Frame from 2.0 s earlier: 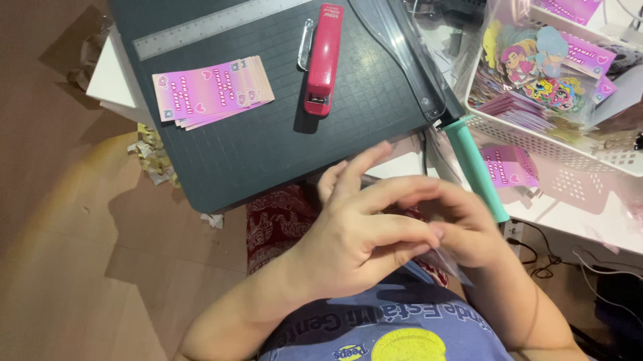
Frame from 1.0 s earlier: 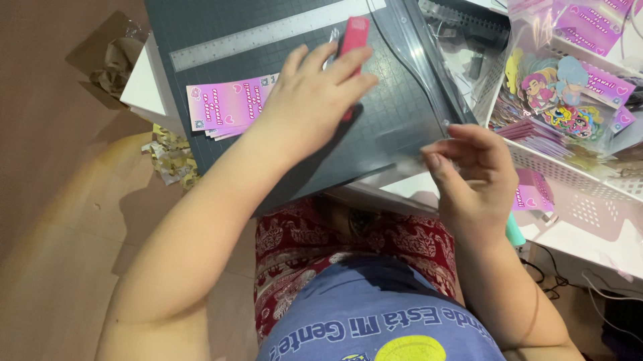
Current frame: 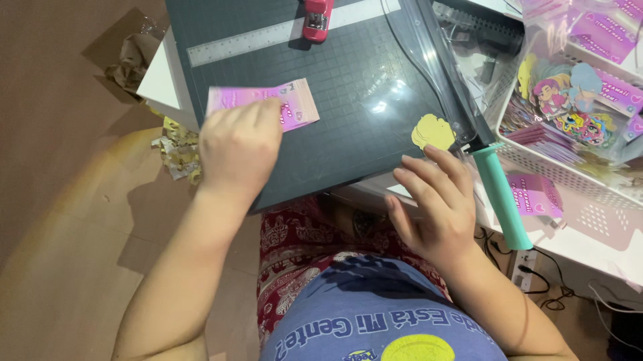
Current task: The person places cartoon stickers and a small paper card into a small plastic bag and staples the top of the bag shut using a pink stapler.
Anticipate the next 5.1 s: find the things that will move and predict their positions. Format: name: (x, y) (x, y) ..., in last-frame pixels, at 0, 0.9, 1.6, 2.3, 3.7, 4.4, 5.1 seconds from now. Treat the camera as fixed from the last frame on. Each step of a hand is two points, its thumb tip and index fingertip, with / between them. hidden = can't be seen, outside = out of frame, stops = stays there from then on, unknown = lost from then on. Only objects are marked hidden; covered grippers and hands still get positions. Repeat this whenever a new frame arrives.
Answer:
pink printed header card: (251, 102) (415, 207) (417, 224) (417, 227) (406, 223) (417, 230) (415, 231)
left hand: (271, 109)/(276, 107) (388, 201)/(404, 188) (402, 220)/(402, 197) (406, 219)/(408, 201) (394, 209)/(392, 194) (405, 217)/(405, 210) (403, 215)/(404, 214)
right hand: (387, 194)/(393, 170) (432, 208)/(431, 212) (415, 224)/(429, 194) (423, 216)/(430, 202) (426, 221)/(420, 207) (416, 230)/(422, 231) (427, 219)/(421, 233)

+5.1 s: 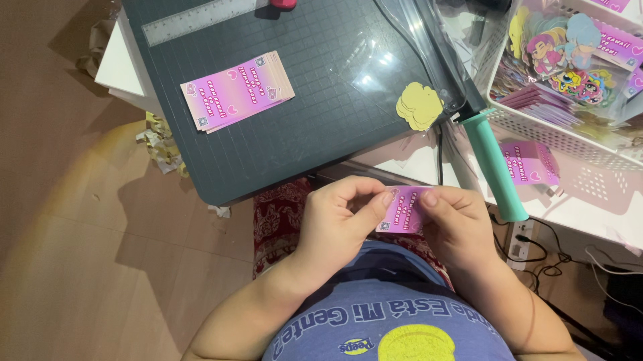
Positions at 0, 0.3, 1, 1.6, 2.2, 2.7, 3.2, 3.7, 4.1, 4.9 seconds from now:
small clear bag of cartoon stickers: (401, 89) (401, 89) (401, 89) (401, 89) (389, 101) (424, 112) (371, 115) stops
pink printed header card: (404, 210) (404, 204) (395, 218) (353, 180) (321, 142) (355, 89) (341, 79) stops
left hand: (389, 194)/(390, 192) (385, 190)/(387, 191) (394, 195)/(393, 201) (335, 156)/(336, 164) (314, 166)/(323, 118) (348, 77)/(354, 64) (324, 80)/(328, 80) (348, 126)/(340, 97) (332, 112)/(341, 96) (341, 119)/(339, 100)
right hand: (417, 197)/(411, 212) (422, 189)/(414, 192) (400, 205)/(395, 205) (410, 172)/(398, 175) (392, 130)/(380, 116) (447, 101)/(456, 99) (387, 99)/(377, 83) (390, 108)/(384, 102) (377, 154)/(383, 127) (385, 144)/(380, 135)

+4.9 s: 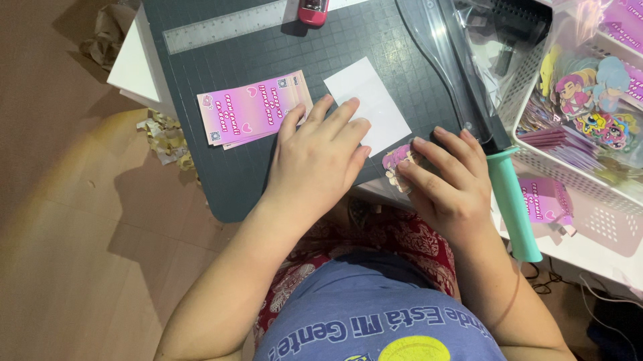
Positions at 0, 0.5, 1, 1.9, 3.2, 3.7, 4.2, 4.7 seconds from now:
small clear bag of cartoon stickers: (390, 146) (390, 148) (390, 147) (389, 147) (388, 155) (384, 155) (386, 159) (390, 154)
left hand: (364, 146)/(364, 128) (363, 144)/(364, 128) (343, 137)/(364, 126) (359, 143)/(363, 129) (360, 145)/(360, 133) (369, 149)/(355, 110) (375, 152)/(350, 98) (373, 148)/(361, 115)
right hand: (407, 175)/(402, 166) (407, 175)/(403, 167) (407, 175)/(403, 167) (405, 176)/(402, 167) (386, 104)/(390, 92) (385, 133)/(384, 112) (395, 142)/(396, 120) (390, 131)/(383, 116)

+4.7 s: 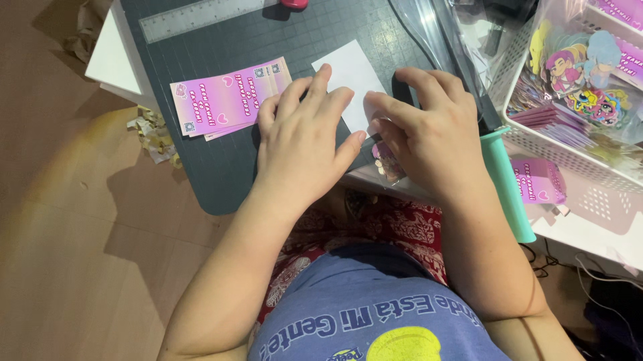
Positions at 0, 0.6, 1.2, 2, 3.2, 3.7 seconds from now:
left hand: (362, 133)/(348, 100) (361, 133)/(347, 99) (339, 120)/(345, 101) (363, 136)/(345, 99) (359, 139)/(346, 94) (364, 122)/(350, 76)
right hand: (379, 115)/(371, 100) (400, 156)/(402, 135) (401, 151)/(400, 136) (400, 152)/(401, 136) (371, 93)/(355, 76) (384, 88)/(367, 70)

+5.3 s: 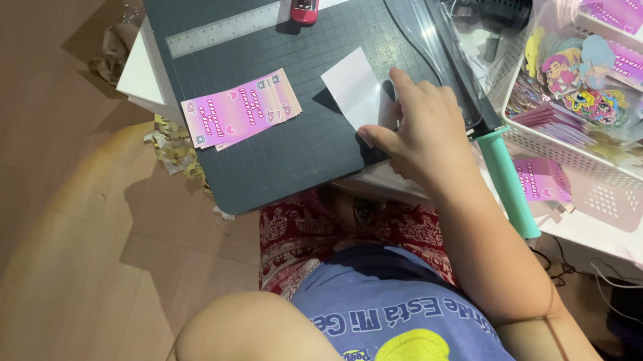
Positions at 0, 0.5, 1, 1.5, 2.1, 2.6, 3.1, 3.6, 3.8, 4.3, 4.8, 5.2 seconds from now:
small clear bag of cartoon stickers: (387, 142) (395, 142) (363, 150) (403, 223) (409, 209) (418, 232) (411, 228) (398, 219) (399, 224) (401, 223) (400, 227) (393, 228)
pink printed header card: (362, 97) (359, 93) (367, 104) (412, 180) (413, 180) (427, 205) (414, 201) (395, 189) (391, 187) stops
right hand: (363, 133)/(393, 72) (376, 98)/(383, 51) (385, 99)/(396, 94) (424, 178)/(436, 161) (427, 183)/(435, 161) (441, 191)/(438, 186) (425, 209)/(435, 168) (424, 213)/(439, 143) (417, 217)/(427, 154) (420, 216)/(420, 176) (411, 203)/(409, 206) (396, 223)/(405, 173)

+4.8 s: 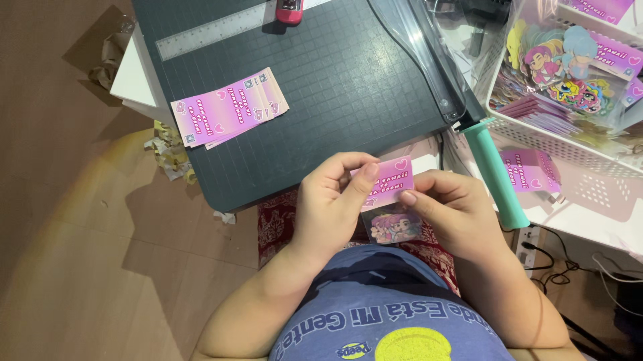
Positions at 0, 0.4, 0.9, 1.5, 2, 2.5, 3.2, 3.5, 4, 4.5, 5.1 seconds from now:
pink stapler: (289, 10) (289, 10) (289, 10) (289, 10) (289, 10) (315, 33) (347, 62) (395, 38) (356, 83) (350, 89) (349, 91)
small clear bag of cartoon stickers: (392, 218) (385, 219) (386, 218) (391, 218) (351, 189) (312, 192) (333, 188) (334, 179) (334, 168) (333, 170) (334, 174)
pink printed header card: (384, 183) (379, 181) (380, 179) (390, 194) (342, 140) (299, 144) (327, 141) (334, 130) (328, 120) stops
left hand: (375, 162)/(378, 156) (369, 159)/(375, 158) (368, 157)/(375, 159) (386, 172)/(388, 178) (332, 168)/(339, 174) (293, 172)/(296, 189) (317, 168)/(311, 185) (322, 152)/(315, 175) (323, 141)/(315, 163) stops
right hand: (403, 195)/(401, 197) (389, 215)/(396, 165) (386, 212)/(394, 165) (400, 167)/(391, 178) (377, 88)/(342, 116) (277, 6)/(286, 12) (344, 62)/(367, 48) (402, 32)/(388, 32) (349, 67)/(358, 24) (342, 72)/(348, 31) (340, 77)/(344, 33)

